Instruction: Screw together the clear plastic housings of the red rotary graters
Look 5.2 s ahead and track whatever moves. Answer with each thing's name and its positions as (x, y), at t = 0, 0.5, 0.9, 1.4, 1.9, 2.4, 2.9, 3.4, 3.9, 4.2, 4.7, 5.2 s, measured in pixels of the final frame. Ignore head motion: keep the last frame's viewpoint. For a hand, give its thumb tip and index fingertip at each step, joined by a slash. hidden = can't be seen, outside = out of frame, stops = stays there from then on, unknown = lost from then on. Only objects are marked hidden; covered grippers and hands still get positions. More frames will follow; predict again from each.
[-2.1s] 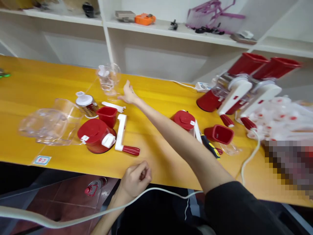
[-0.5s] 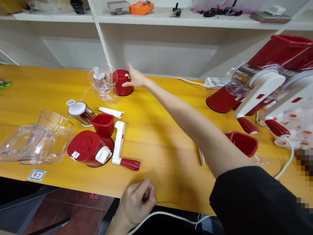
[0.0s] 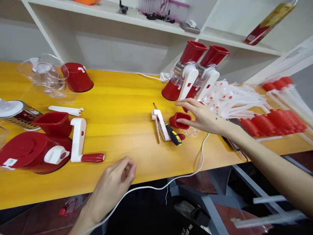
red square pusher cup: (181, 121) (183, 120) (185, 117) (169, 109) (159, 115) (162, 115) (151, 119) (161, 119) (151, 116) (125, 102) (110, 90) (104, 93)
white crank with red grip: (162, 126) (162, 126) (160, 126) (149, 127) (146, 126) (134, 121) (134, 120) (125, 121) (100, 102) (98, 100) (96, 90) (93, 91)
left hand: (133, 166)/(132, 173) (163, 128)/(154, 127) (165, 122)/(157, 125) (157, 123)/(150, 126) (154, 124)/(147, 127) (139, 123)/(132, 123) (140, 122)/(134, 125) (130, 120)/(124, 120) (106, 101)/(99, 101) (102, 101)/(96, 98) (97, 92)/(91, 86) (84, 87)/(83, 83)
right hand: (178, 121)/(174, 107) (185, 128)/(184, 108) (187, 126)/(187, 103) (170, 119)/(168, 94) (160, 122)/(159, 102) (160, 120)/(159, 103) (149, 126)/(156, 107) (159, 127)/(164, 107) (147, 123)/(151, 104) (122, 107)/(125, 91) (108, 95)/(111, 79) (105, 99)/(108, 78)

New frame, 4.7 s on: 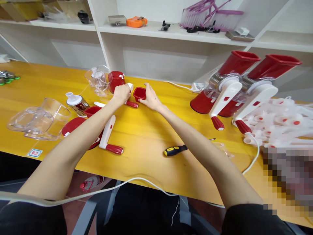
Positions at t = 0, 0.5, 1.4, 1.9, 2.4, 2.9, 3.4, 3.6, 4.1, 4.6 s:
black and yellow screwdriver: (179, 149) (179, 149) (186, 145) (185, 147) (181, 150) (186, 150) stops
small clear plastic cover: (225, 151) (225, 151) (221, 150) (214, 148) (217, 152) (228, 190) (181, 151) (172, 146) (163, 150) (161, 165)
left hand: (129, 94)/(126, 89) (121, 89)/(121, 87) (179, 148)/(176, 140) (186, 157)/(187, 148) (188, 160)/(191, 156) (212, 170)/(223, 173) (181, 151)/(173, 149) (168, 150)/(164, 143) (160, 167)/(151, 153) (165, 184)/(160, 146)
right hand: (137, 98)/(142, 85) (134, 101)/(140, 84) (217, 156)/(222, 151) (218, 162)/(224, 152) (218, 162)/(218, 156) (238, 188)/(234, 178) (191, 160)/(180, 154) (180, 152)/(172, 151) (175, 152)/(168, 151) (172, 152)/(166, 152)

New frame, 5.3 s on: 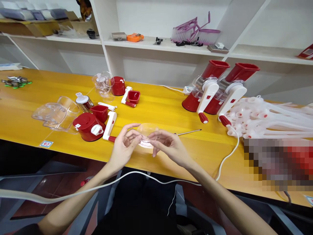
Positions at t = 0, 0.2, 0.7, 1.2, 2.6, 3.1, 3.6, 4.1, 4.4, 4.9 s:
black and yellow screwdriver: (176, 134) (176, 134) (176, 134) (176, 134) (176, 134) (183, 134) (185, 139) (184, 138) (184, 139) (188, 142)
small clear plastic cover: (146, 136) (144, 139) (134, 115) hidden (106, 82) hidden hidden hidden hidden hidden
assembled red rotary grater: (207, 87) (207, 87) (207, 87) (207, 87) (207, 87) (207, 87) (213, 83) (209, 81) (202, 84) (183, 93)
left hand: (143, 137)/(141, 126) (142, 133)/(145, 128) (145, 117)/(136, 105) unknown
right hand: (152, 140)/(149, 137) (150, 144)/(147, 139) (129, 124)/(131, 118) (131, 131)/(134, 122) (132, 131)/(135, 123) (156, 133)/(156, 126) (178, 141)/(179, 134) (179, 142)/(177, 133) (181, 142)/(179, 134) (186, 147)/(188, 136)

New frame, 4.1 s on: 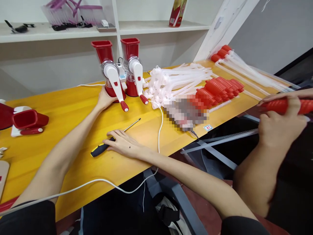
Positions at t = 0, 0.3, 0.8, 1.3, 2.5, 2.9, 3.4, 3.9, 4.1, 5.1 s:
black and yellow screwdriver: (106, 146) (107, 146) (111, 147) (118, 145) (127, 149) (127, 149) (125, 147) (125, 144) stops
assembled red rotary grater: (110, 72) (102, 77) (78, 98) (62, 117) (49, 153) (57, 142) (56, 144) (56, 139) (56, 137) (57, 140)
left hand: (120, 98)/(110, 88) (115, 105)/(104, 95) (101, 125)/(87, 112) (92, 141)/(77, 127) (89, 167)/(73, 150) (89, 160)/(74, 145) (90, 161)/(80, 143) unknown
right hand: (108, 150)/(106, 139) (110, 149)/(107, 140) (115, 153)/(112, 139) (123, 155)/(116, 141) (115, 139)/(118, 128) (113, 134)/(117, 123) (114, 134)/(119, 124) stops

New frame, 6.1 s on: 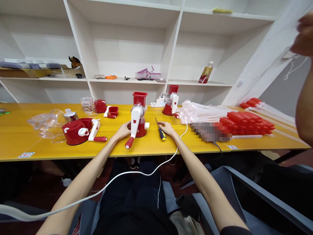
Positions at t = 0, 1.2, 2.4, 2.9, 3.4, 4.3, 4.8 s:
left hand: (139, 131)/(136, 126) (129, 127)/(132, 121) (148, 123)/(138, 118) (145, 125)/(140, 117) (142, 126)/(139, 119) (144, 124)/(141, 118) (145, 124)/(141, 118)

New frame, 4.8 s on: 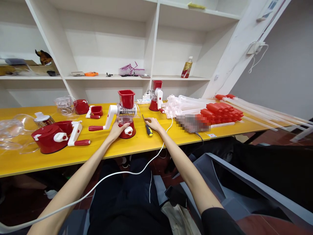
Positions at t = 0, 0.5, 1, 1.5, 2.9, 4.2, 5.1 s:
left hand: (129, 122)/(126, 117) (129, 123)/(126, 118) (129, 123)/(127, 118) (129, 123)/(127, 118) (129, 123)/(126, 118) (131, 134)/(123, 120) (131, 135)/(124, 120)

